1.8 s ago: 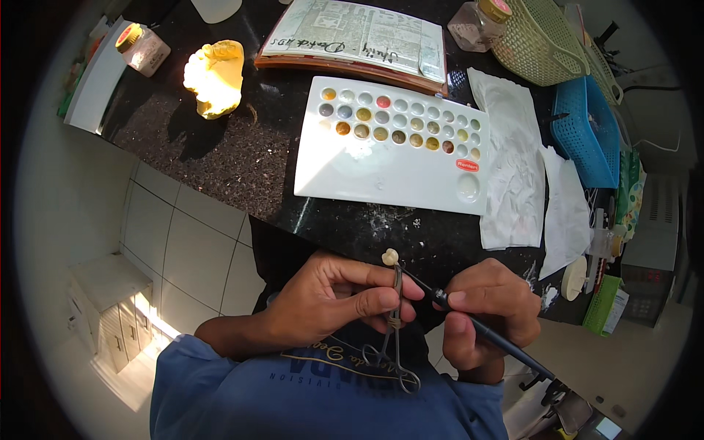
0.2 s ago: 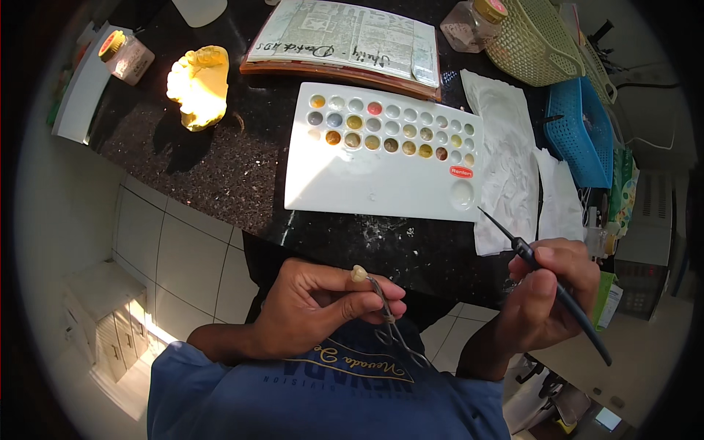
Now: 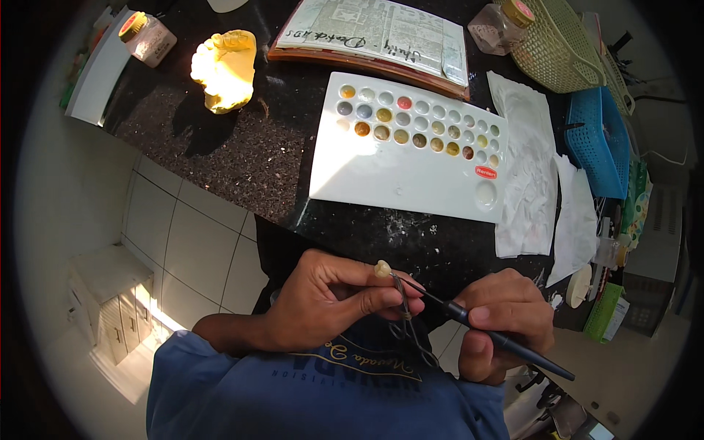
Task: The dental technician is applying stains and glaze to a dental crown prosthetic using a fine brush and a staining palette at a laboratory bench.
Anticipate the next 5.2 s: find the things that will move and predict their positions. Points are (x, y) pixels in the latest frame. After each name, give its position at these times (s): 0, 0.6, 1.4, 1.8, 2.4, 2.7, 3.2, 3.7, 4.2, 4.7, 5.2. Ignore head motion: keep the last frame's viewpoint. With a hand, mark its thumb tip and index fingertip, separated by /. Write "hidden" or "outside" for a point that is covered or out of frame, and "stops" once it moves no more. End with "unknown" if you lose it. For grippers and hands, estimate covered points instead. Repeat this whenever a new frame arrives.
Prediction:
black fine-tipped staining brush: (492, 333) (482, 331) (486, 327) (485, 326) (484, 324) (484, 324) (486, 325) (486, 326) (570, 271) (558, 263) (498, 331)
metal locking forceps with dental crown: (406, 313) (405, 313) (404, 315) (403, 316) (403, 316) (402, 317) (402, 318) (400, 318) (407, 314) (399, 323) (398, 326)
right hand: (455, 322)/(480, 309) (434, 318)/(461, 303) (440, 314)/(465, 299) (440, 315)/(465, 299) (440, 314)/(465, 297) (440, 315)/(466, 299) (441, 315)/(466, 298) (438, 312)/(464, 295) (543, 251)/(553, 240) (528, 238)/(534, 227) (457, 317)/(487, 299)

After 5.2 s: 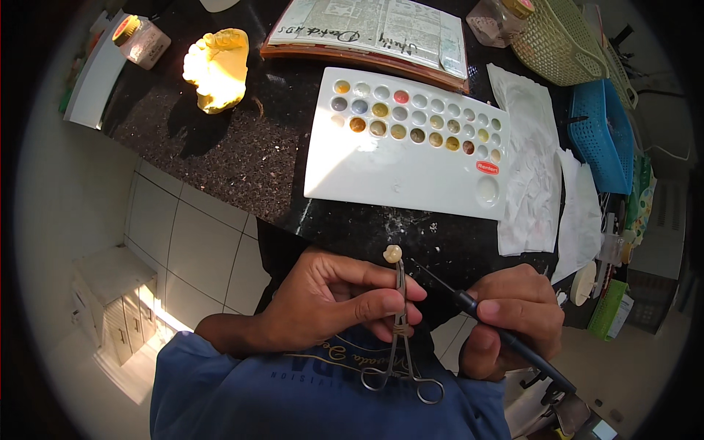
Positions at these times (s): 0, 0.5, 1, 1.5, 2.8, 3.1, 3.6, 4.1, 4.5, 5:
black fine-tipped staining brush: (503, 333) (488, 331) (488, 332) (486, 334) (483, 333) (483, 332) (484, 332) (490, 330) (503, 332) (559, 268)
left hand: (401, 298)/(415, 293) (401, 298)/(417, 289) (402, 296)/(416, 289) (398, 302)/(420, 288) (387, 297)/(413, 289) stops
right hand: (461, 318)/(492, 300) (446, 312)/(468, 298) (443, 314)/(467, 298) (441, 316)/(466, 300) (439, 311)/(462, 292) (438, 310)/(457, 291) (440, 309)/(459, 291) (440, 309)/(462, 290) (455, 310)/(481, 292) (530, 241)/(537, 228)

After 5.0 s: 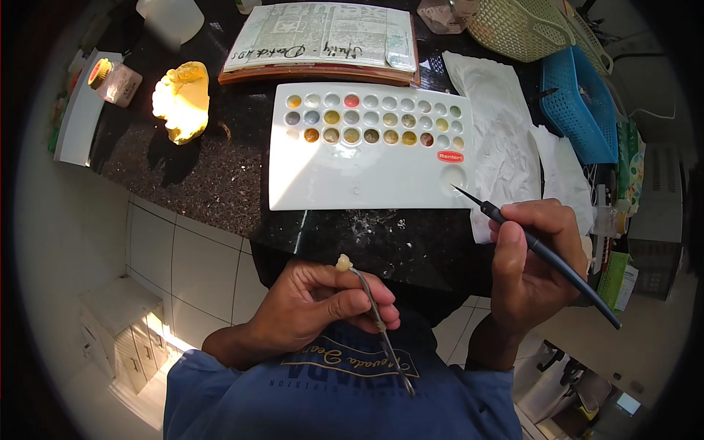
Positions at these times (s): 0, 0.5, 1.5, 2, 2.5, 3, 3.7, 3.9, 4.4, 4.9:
black fine-tipped staining brush: (541, 250) (547, 258) (473, 323) (468, 320) (468, 320) (472, 320) (548, 244) (545, 243) (494, 313) (482, 315)
metal locking forceps with dental crown: (380, 323) (382, 322) (380, 314) (380, 312) (380, 312) (380, 313) (373, 305) (371, 306) (369, 327) (375, 320)
left hand: (365, 297)/(384, 297) (372, 298)/(390, 296) (375, 297)/(396, 302) (378, 296)/(397, 302) (375, 299)/(397, 300) (375, 298)/(394, 301) (373, 306)/(382, 309) (376, 309)/(386, 298) (367, 290)/(389, 302) (370, 289)/(391, 297)
right hand: (506, 226)/(512, 212) (519, 236)/(528, 223) (428, 306)/(446, 292) (429, 312)/(441, 290) (432, 314)/(444, 288) (431, 308)/(442, 286) (514, 223)/(521, 209) (508, 221)/(512, 208) (458, 304)/(479, 283) (442, 298)/(456, 282)

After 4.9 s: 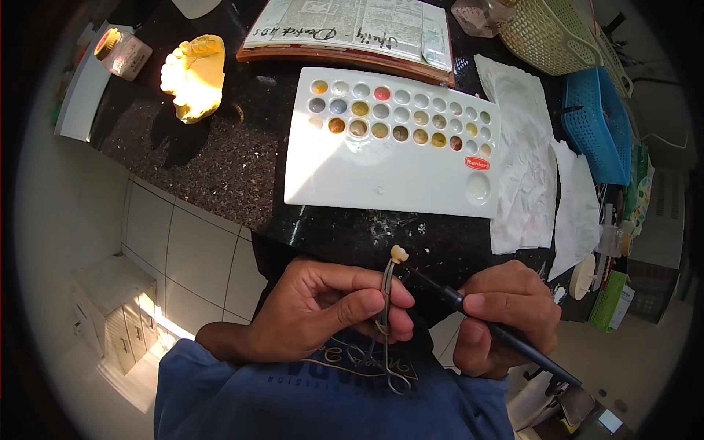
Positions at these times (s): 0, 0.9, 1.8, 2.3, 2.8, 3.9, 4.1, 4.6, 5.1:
black fine-tipped staining brush: (496, 328) (497, 329) (496, 328) (537, 315) (554, 264) (493, 325) (494, 326) (497, 328) (542, 314)
metal locking forceps with dental crown: (384, 324) (388, 317) (390, 321) (389, 321) (387, 322) (379, 335) stops
left hand: (384, 293)/(401, 301) (387, 299)/(402, 299) (389, 306)/(403, 300) (389, 305)/(403, 304) (384, 304)/(401, 305) (374, 302)/(396, 312) (377, 298)/(393, 312) stops
right hand: (456, 307)/(476, 293) (458, 305)/(477, 293) (452, 308)/(474, 295) (503, 308)/(524, 288) (524, 243)/(533, 227) (454, 310)/(475, 296) (453, 313)/(476, 298) (455, 315)/(480, 300) (516, 300)/(532, 289)

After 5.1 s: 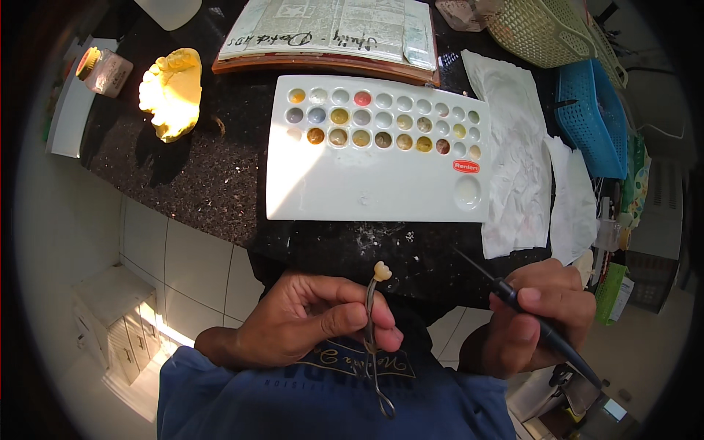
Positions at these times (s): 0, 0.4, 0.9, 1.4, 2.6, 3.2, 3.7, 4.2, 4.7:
black fine-tipped staining brush: (535, 320) (552, 264) (493, 344) (484, 339) (478, 342) (475, 340) (476, 345) (481, 345) (565, 299)
metal locking forceps with dental crown: (368, 342) (375, 351) (371, 355) (368, 355) (350, 357) (355, 355) (374, 353) (375, 351) (383, 352)
left hand: (362, 311)/(380, 321) (365, 312)/(378, 328) (350, 309)/(390, 319) (348, 307)/(387, 317) (346, 307)/(357, 316) (354, 302)/(363, 316) (348, 301)/(386, 309) (347, 302)/(388, 309) (354, 304)/(391, 310)
right hand: (507, 306)/(523, 295) (521, 242)/(527, 228) (455, 331)/(484, 322) (439, 324)/(462, 312) (433, 323)/(456, 310) (429, 320)/(452, 309) (436, 332)/(455, 311) (443, 330)/(463, 310) (535, 282)/(546, 264)

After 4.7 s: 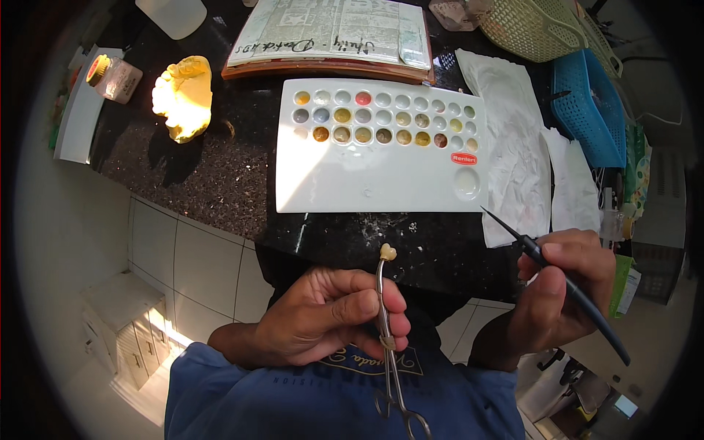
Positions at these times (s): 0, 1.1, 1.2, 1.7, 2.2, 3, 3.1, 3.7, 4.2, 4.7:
black fine-tipped staining brush: (563, 280) (488, 315) (488, 315) (487, 322) (488, 325) (486, 323) (486, 323) (483, 323) (486, 322) (497, 328)
metal locking forceps with dental crown: (387, 341) (382, 341) (381, 341) (376, 343) (384, 339) (395, 334) (396, 334) (390, 337) (393, 334) (401, 326)
left hand: (357, 295)/(394, 300) (367, 292)/(391, 308) (367, 293)/(391, 309) (366, 291)/(386, 311) (369, 292)/(391, 308) (380, 298)/(402, 306) (381, 298)/(403, 306) (378, 295)/(400, 308) (382, 300)/(403, 307) (391, 318)/(405, 310)
right hand: (532, 265)/(543, 247) (447, 302)/(467, 286) (447, 302)/(467, 286) (443, 306)/(460, 293) (444, 309)/(465, 296) (444, 312)/(465, 300) (443, 310)/(463, 299) (444, 307)/(461, 298) (446, 307)/(464, 298) (459, 317)/(480, 305)

